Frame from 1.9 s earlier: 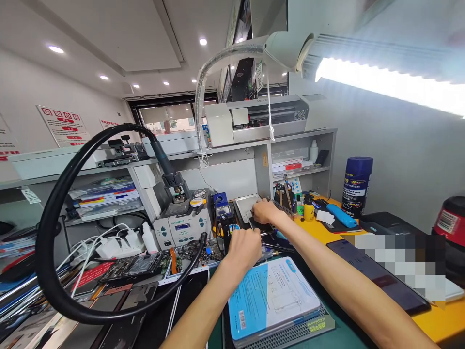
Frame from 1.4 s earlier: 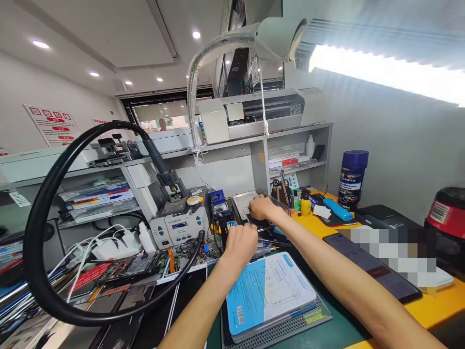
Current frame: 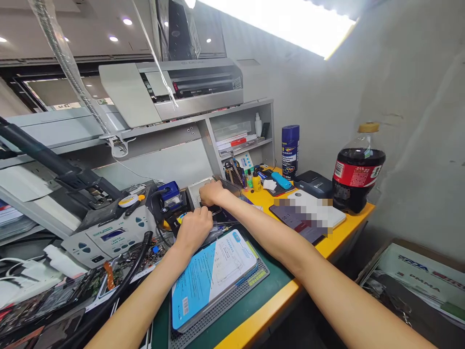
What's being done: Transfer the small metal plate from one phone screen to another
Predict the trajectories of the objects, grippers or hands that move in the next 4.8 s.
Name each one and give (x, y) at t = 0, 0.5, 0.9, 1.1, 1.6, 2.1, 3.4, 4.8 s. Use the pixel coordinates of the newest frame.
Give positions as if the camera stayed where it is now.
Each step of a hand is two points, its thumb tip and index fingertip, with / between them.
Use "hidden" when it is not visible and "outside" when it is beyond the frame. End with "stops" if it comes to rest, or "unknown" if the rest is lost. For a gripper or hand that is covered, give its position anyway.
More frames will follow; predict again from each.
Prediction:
left hand: (209, 223)/(206, 218) (209, 224)/(204, 220) (200, 225)/(198, 216) (186, 238)/(190, 232) (172, 253)/(180, 250) (176, 256)/(184, 255) (182, 259)/(190, 259) (185, 261)/(193, 261)

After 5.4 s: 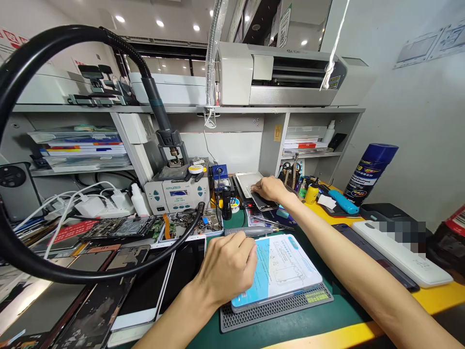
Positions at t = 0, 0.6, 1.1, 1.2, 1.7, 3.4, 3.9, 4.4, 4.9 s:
left hand: (251, 245)/(255, 249) (252, 245)/(255, 249) (253, 246)/(255, 251) (253, 245)/(255, 251) (246, 221)/(252, 220) (253, 183)/(249, 178) (251, 184)/(247, 180) stops

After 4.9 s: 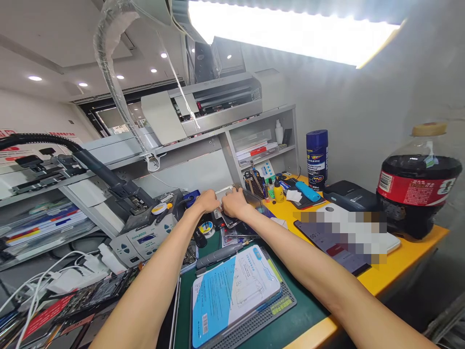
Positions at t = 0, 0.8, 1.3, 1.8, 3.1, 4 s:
left hand: (220, 205)/(217, 200) (209, 186)/(206, 183) (192, 224)/(189, 218) (193, 225)/(191, 218) (229, 219)/(229, 221) (233, 234)/(230, 227)

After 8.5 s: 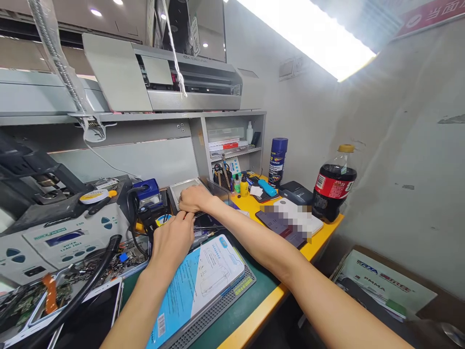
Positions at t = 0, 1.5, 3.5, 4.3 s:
black phone screen: (193, 213) (196, 209) (193, 209) (166, 177)
left hand: (193, 221)/(191, 216) (195, 226)/(192, 216) (197, 226)/(193, 219) (135, 189)/(142, 195)

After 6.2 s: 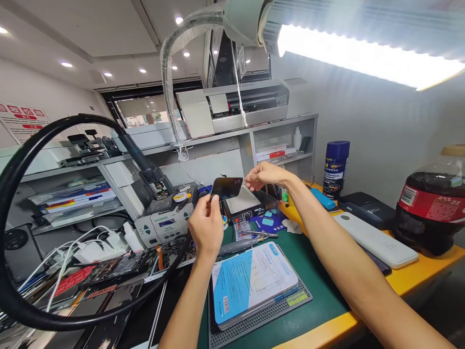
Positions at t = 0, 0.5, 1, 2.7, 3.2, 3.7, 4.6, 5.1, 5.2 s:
black phone screen: (227, 188) (244, 208) (244, 213) (246, 215) stops
left hand: (218, 198)/(219, 199) (245, 221)/(243, 214) (247, 229)/(245, 222) unknown
right hand: (244, 180)/(247, 185) (242, 191)/(242, 190) (239, 208)/(239, 203) stops

